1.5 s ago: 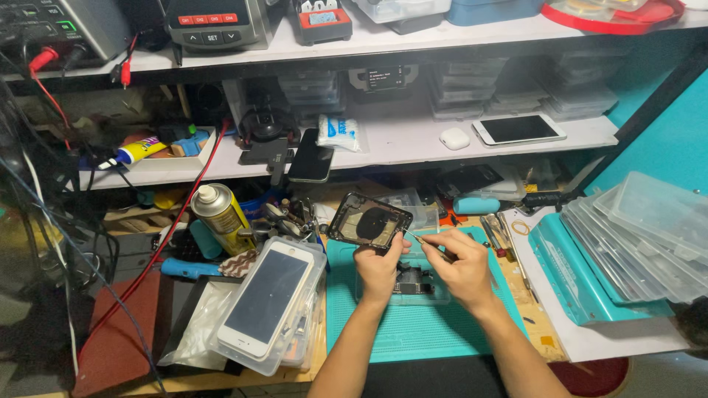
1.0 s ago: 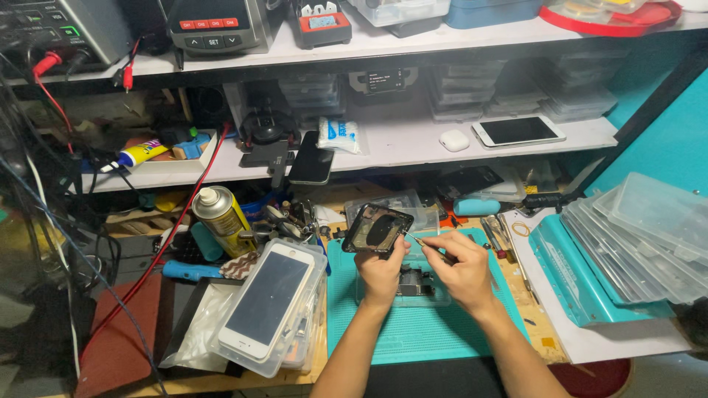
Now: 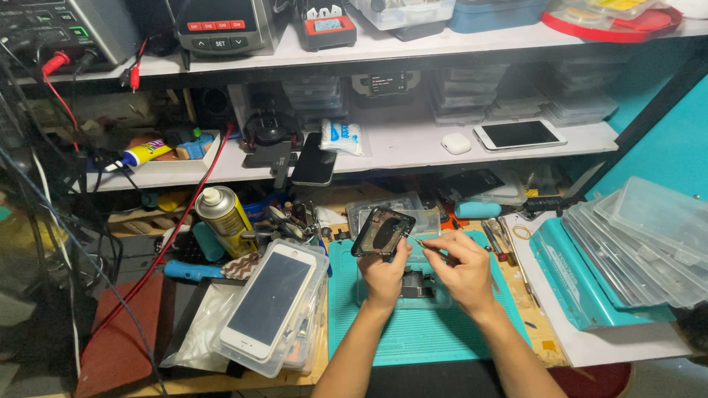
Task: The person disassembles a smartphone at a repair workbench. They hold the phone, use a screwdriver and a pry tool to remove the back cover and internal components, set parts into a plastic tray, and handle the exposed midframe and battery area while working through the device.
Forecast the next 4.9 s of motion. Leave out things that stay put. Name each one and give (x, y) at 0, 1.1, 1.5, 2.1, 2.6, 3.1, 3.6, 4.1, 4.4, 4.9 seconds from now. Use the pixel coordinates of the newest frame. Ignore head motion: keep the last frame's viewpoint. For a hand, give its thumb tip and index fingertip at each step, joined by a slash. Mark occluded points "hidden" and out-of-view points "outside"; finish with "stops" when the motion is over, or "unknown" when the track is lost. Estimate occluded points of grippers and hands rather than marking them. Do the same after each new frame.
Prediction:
black opened phone housing: (383, 233) (385, 234) (392, 236) (371, 225) (366, 228) (371, 229) (384, 232) (382, 232) (383, 231) (371, 217)
slim bronze precision screwdriver: (437, 251) (443, 240) (435, 242) (437, 250) (428, 255) (430, 254) (433, 253) (433, 252) (435, 252) (458, 251)
left hand: (404, 239)/(401, 233) (406, 241)/(406, 238) (411, 244)/(408, 233) (402, 239)/(400, 235) (395, 239)/(390, 232) (398, 240)/(392, 231) (402, 240)/(398, 237) (400, 242)/(398, 237) (402, 242)/(399, 235) (383, 231)/(386, 231)
right hand: (427, 252)/(426, 240) (432, 243)/(430, 232) (418, 242)/(419, 236) (429, 253)/(422, 238) (418, 254)/(416, 240) (416, 253)/(415, 238) (421, 251)/(422, 242) (422, 249)/(417, 247) (422, 251)/(419, 244) (442, 255)/(435, 248)

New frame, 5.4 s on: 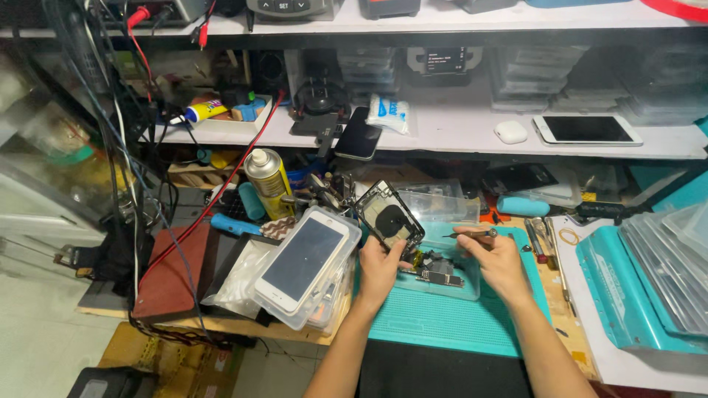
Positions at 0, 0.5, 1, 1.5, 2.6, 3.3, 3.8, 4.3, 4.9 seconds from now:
black opened phone housing: (388, 218) (395, 218) (418, 189) (415, 198) (417, 200) (403, 199) stops
slim bronze precision screwdriver: (472, 233) (470, 232) (507, 229) (519, 233) (523, 228) (484, 267) (484, 267) (474, 256) (461, 252)
left hand: (402, 240)/(399, 235) (405, 236)/(413, 228) (424, 207)/(439, 200) (433, 222)/(445, 211) (436, 225)/(446, 212) (422, 218)/(426, 212) (416, 221)/(428, 211) (418, 222)/(434, 210) (420, 221)/(439, 213)
right hand: (462, 239)/(456, 230) (463, 238)/(463, 242) (500, 231)/(500, 222) (508, 231)/(503, 220) (507, 228)/(515, 246) (503, 277)/(510, 272) (508, 252)/(512, 232) (464, 254)/(463, 242) (451, 248)/(453, 241)

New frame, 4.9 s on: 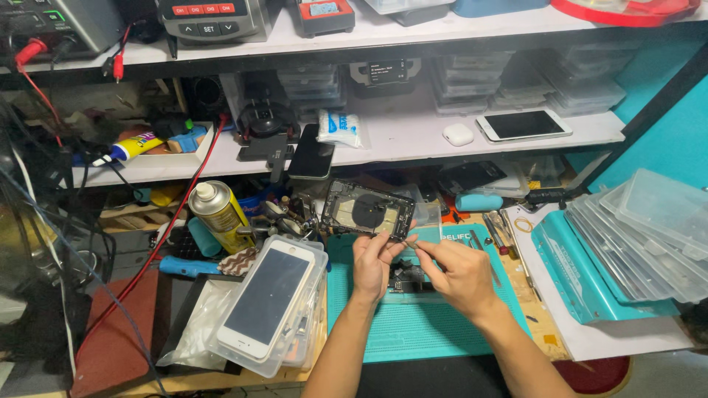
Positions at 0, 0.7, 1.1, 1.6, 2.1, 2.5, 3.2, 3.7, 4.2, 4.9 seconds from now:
black opened phone housing: (368, 210) (380, 223) (392, 230) (383, 230) (383, 225) (384, 224) (367, 223) (352, 217) (351, 222) (365, 222)
slim bronze precision screwdriver: (429, 254) (425, 251) (420, 249) (415, 250) (414, 245) (418, 243) (416, 242) (458, 230) (438, 239) (441, 240)
left hand: (385, 230)/(403, 219) (387, 231)/(392, 220) (390, 239)/(393, 211) (384, 235)/(384, 217) (386, 229)/(393, 234) (388, 229)/(396, 236) (376, 231)/(389, 227) (369, 224)/(387, 223) (372, 226)/(381, 230) (383, 228)/(385, 256)
right hand: (419, 253)/(420, 246) (414, 245)/(409, 250) (406, 250)/(403, 239) (411, 243)/(404, 242) (413, 239)/(406, 245) (416, 242)/(410, 237) (408, 243)/(404, 237) (454, 235)/(449, 220) (432, 239)/(434, 245) (440, 233)/(440, 249)

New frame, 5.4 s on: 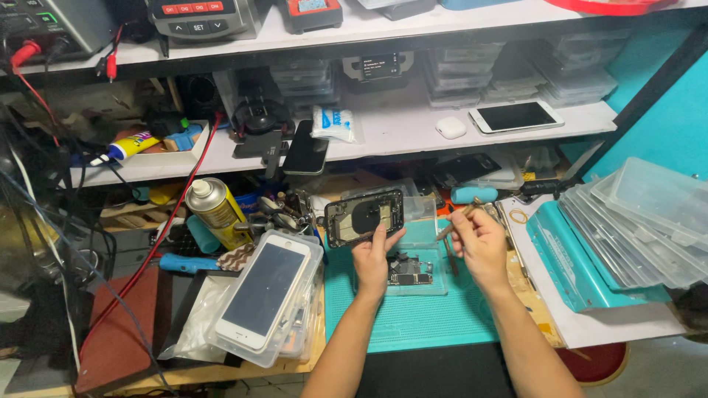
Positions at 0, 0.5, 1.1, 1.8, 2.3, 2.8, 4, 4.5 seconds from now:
black opened phone housing: (364, 218) (360, 214) (365, 217) (391, 224) stops
slim bronze precision screwdriver: (457, 220) (430, 241) (430, 242) (417, 239) stops
left hand: (381, 226)/(384, 255) (379, 223)/(398, 218) (382, 225)/(400, 230) (392, 230)/(389, 208) (389, 229)/(388, 208) (391, 228)/(389, 208) (390, 228)/(389, 211) (390, 227)/(390, 213)
right hand: (457, 214)/(450, 220) (424, 243)/(419, 232) (422, 241)/(420, 233) (418, 237)/(412, 234) (411, 238)/(407, 230) (417, 232)/(409, 235) (412, 237)/(408, 230) (414, 239)/(409, 232)

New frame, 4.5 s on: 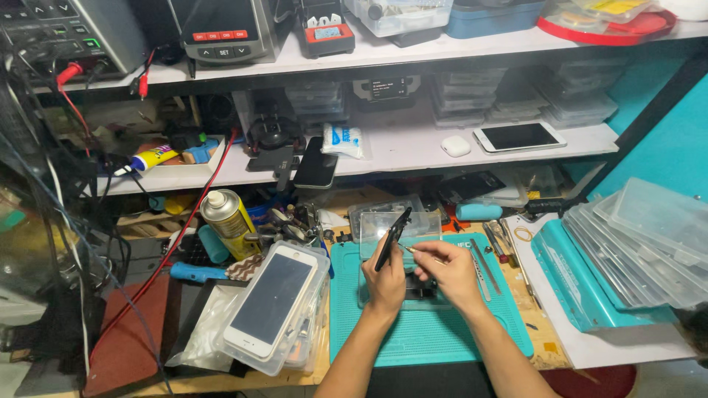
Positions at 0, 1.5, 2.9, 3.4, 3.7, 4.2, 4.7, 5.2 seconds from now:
black opened phone housing: (393, 238) (391, 237) (374, 224) (372, 225) (371, 229) (371, 230) stops
slim bronze precision screwdriver: (425, 254) (426, 256) (454, 242) (439, 256) (436, 259) stops
left hand: (395, 242)/(396, 229) (395, 243)/(400, 249) (401, 242)/(403, 237) (399, 244)/(403, 244) (399, 245)/(401, 242) stops
right hand: (419, 255)/(414, 248) (422, 251)/(414, 253) (443, 246)/(445, 242) (434, 259)/(431, 245) (426, 257)/(423, 247) stops

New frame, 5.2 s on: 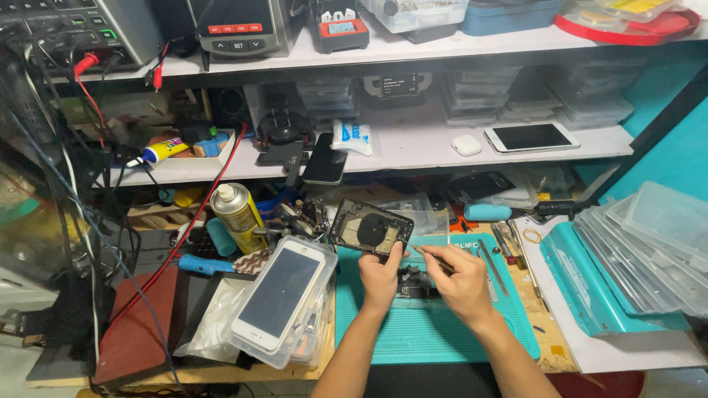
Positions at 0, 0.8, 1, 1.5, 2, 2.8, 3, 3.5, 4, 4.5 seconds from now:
black opened phone housing: (372, 229) (376, 230) (375, 230) (422, 239) (408, 225) (410, 224) (406, 226) (406, 228) (413, 230) (413, 231)
left hand: (400, 244)/(403, 242) (402, 246)/(404, 242) (402, 245)/(405, 243) (415, 259)/(416, 227) (410, 245)/(408, 243) (412, 241)/(409, 244) (410, 243)/(408, 244) (412, 244)/(411, 241) (419, 246)/(417, 246) (418, 249)/(417, 249)
right hand: (428, 257)/(425, 248) (427, 255)/(425, 247) (428, 255)/(425, 247) (442, 251)/(435, 258) (436, 259)/(436, 246) (437, 251)/(433, 240) (436, 246)/(431, 247) (437, 246)/(430, 247) (445, 247)/(437, 249) (443, 253)/(435, 255)

